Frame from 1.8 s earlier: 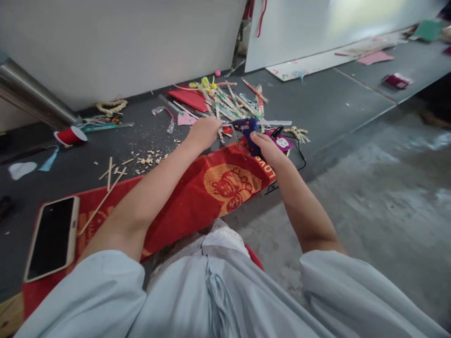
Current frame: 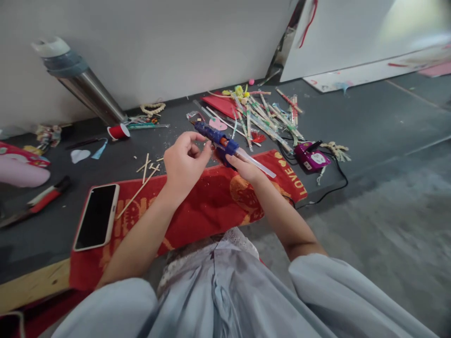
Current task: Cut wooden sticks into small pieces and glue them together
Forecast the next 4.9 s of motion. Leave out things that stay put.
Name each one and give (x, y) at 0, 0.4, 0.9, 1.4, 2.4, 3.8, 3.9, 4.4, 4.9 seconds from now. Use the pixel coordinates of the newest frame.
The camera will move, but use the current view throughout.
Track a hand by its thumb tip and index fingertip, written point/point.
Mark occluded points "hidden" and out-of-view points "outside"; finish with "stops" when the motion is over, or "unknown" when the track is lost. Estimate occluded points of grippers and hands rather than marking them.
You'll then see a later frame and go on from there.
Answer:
blue hot glue gun: (223, 143) (210, 145) (203, 147) (205, 145) (196, 130) (188, 147) stops
small wooden stick piece: hidden hidden hidden hidden (163, 152) (169, 159) stops
left hand: (207, 145)/(204, 143) (197, 150)/(195, 147) (194, 151)/(191, 148) (194, 151)/(189, 149) (167, 161)/(164, 160) (171, 160)/(167, 163) stops
right hand: (225, 154)/(212, 151) (216, 155)/(205, 154) (213, 157)/(204, 158) (213, 155)/(205, 155) (202, 149)/(200, 147) (203, 156)/(206, 169) stops

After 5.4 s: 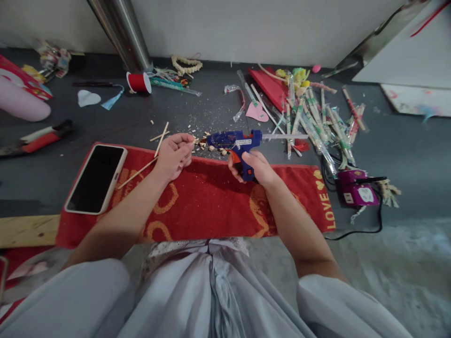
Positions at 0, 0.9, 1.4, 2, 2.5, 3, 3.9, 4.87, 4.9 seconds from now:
blue hot glue gun: (240, 142) (266, 143) (268, 156) stops
small wooden stick piece: (196, 141) (191, 137) (191, 136) (194, 139) (202, 146) (202, 153) (203, 150) (203, 156) (203, 156)
left hand: (197, 144)/(192, 143) (193, 141)/(187, 139) (194, 140)/(189, 139) (196, 142)/(190, 140) (204, 155)/(200, 151) (206, 158)/(202, 156) (203, 157)/(199, 152) (201, 159)/(199, 164) (201, 160)/(199, 164)
right hand: (243, 153)/(233, 165) (258, 152)/(263, 147) (275, 158)/(280, 146) (248, 152)/(247, 148) (217, 151)/(215, 152) (207, 154)/(204, 155) (209, 151)/(209, 152) (203, 157)/(207, 159) (203, 157)/(207, 159)

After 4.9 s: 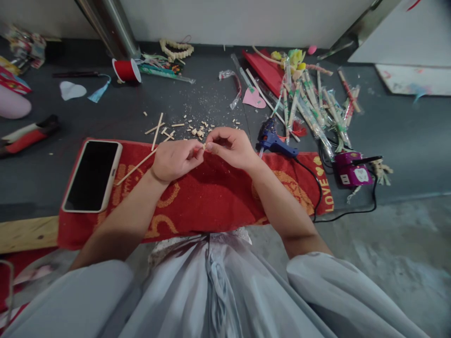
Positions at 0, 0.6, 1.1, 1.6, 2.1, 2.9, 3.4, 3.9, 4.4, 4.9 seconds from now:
small wooden stick piece: (203, 146) (202, 138) (203, 141) (204, 140) (203, 138) (204, 139) (201, 136) (203, 139) stops
left hand: (201, 150)/(198, 154) (205, 142)/(198, 140) (207, 144)/(202, 145) (210, 142)/(202, 144) (207, 139)/(202, 143) (209, 138)/(201, 145) (204, 135)/(200, 142) (209, 136)/(200, 146) (208, 138)/(203, 144) (206, 139)/(203, 142)
right hand: (203, 146)/(207, 148) (208, 140)/(208, 142) (210, 140)/(207, 143) (208, 139)/(208, 142) (210, 137)/(209, 141) (209, 137)/(206, 140) (208, 138)/(204, 139) (206, 142)/(202, 138) stops

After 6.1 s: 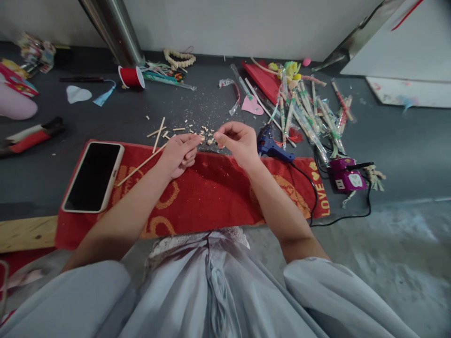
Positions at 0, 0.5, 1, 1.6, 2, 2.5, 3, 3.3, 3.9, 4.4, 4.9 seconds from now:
left hand: (204, 137)/(200, 143) (203, 137)/(199, 143) (207, 140)/(202, 147) (208, 145)/(203, 149) (208, 146)/(204, 149) (208, 147)/(204, 150) (208, 147)/(203, 148) (204, 144)/(200, 146) (209, 146)/(204, 148) (207, 145)/(201, 147) (204, 141)/(197, 145)
right hand: (212, 134)/(215, 138) (206, 142)/(205, 139) (210, 140)/(205, 142) (206, 145)/(205, 145) (205, 146)/(207, 145) (207, 145)/(207, 147) (206, 146)/(206, 145) (207, 145)/(209, 140) (209, 146)/(205, 145) (209, 145)/(207, 145) (208, 144)/(209, 144)

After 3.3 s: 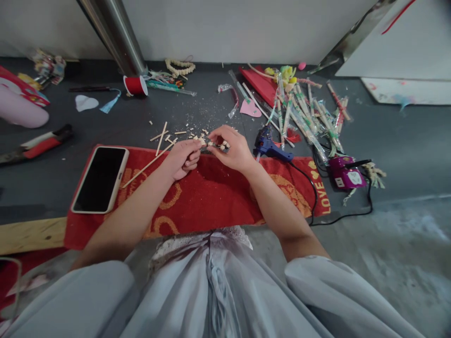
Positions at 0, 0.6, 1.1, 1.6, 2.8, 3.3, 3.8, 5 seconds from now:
right hand: (207, 147)/(209, 142) (209, 147)/(206, 146) (209, 147)/(208, 146) (209, 146)/(209, 145) (210, 148)/(204, 148) (209, 147)/(205, 148) (224, 139)/(221, 143) (271, 151)/(275, 141)

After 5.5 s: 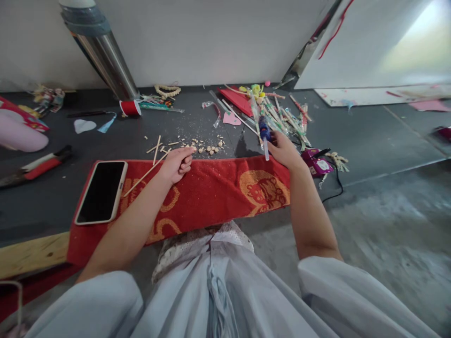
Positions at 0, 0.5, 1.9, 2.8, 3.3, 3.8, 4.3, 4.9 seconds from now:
blue hot glue gun: (264, 131) hidden (291, 164) (308, 165) (311, 168) (346, 162) (327, 155) (233, 126)
small wooden stick piece: (194, 149) (195, 149) hidden hidden hidden hidden hidden (176, 143)
small wooden stick piece: (196, 149) (197, 149) hidden hidden hidden hidden hidden (180, 142)
left hand: (196, 151)/(191, 153) (197, 151)/(191, 153) (273, 115)/(268, 119) (290, 124)/(284, 124) (281, 127)/(281, 130) (258, 103)/(256, 105) (246, 112)/(246, 116) (177, 144)/(173, 146)

